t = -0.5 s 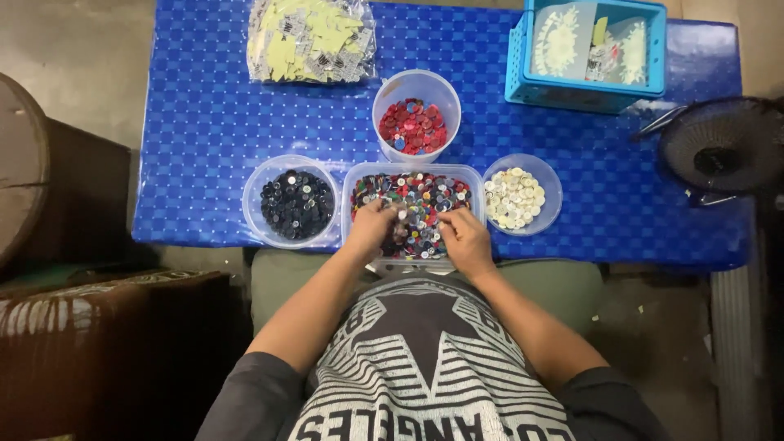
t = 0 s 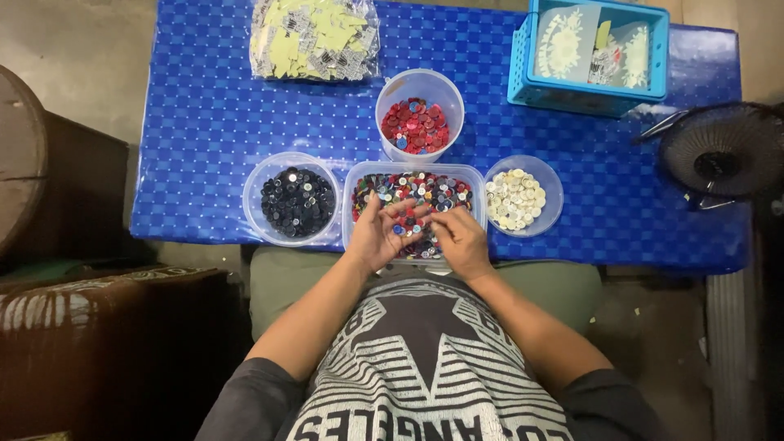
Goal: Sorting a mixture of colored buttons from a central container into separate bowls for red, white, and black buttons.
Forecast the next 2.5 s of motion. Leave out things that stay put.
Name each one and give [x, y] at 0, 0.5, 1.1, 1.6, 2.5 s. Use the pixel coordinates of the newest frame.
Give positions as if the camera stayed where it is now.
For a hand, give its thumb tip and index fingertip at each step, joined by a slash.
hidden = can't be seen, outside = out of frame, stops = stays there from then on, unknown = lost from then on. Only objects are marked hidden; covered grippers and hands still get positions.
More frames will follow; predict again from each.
right hand: [434, 221]/[430, 216] [422, 219]/[424, 218] [430, 218]/[431, 215] [422, 220]/[427, 220] [450, 203]/[432, 203]

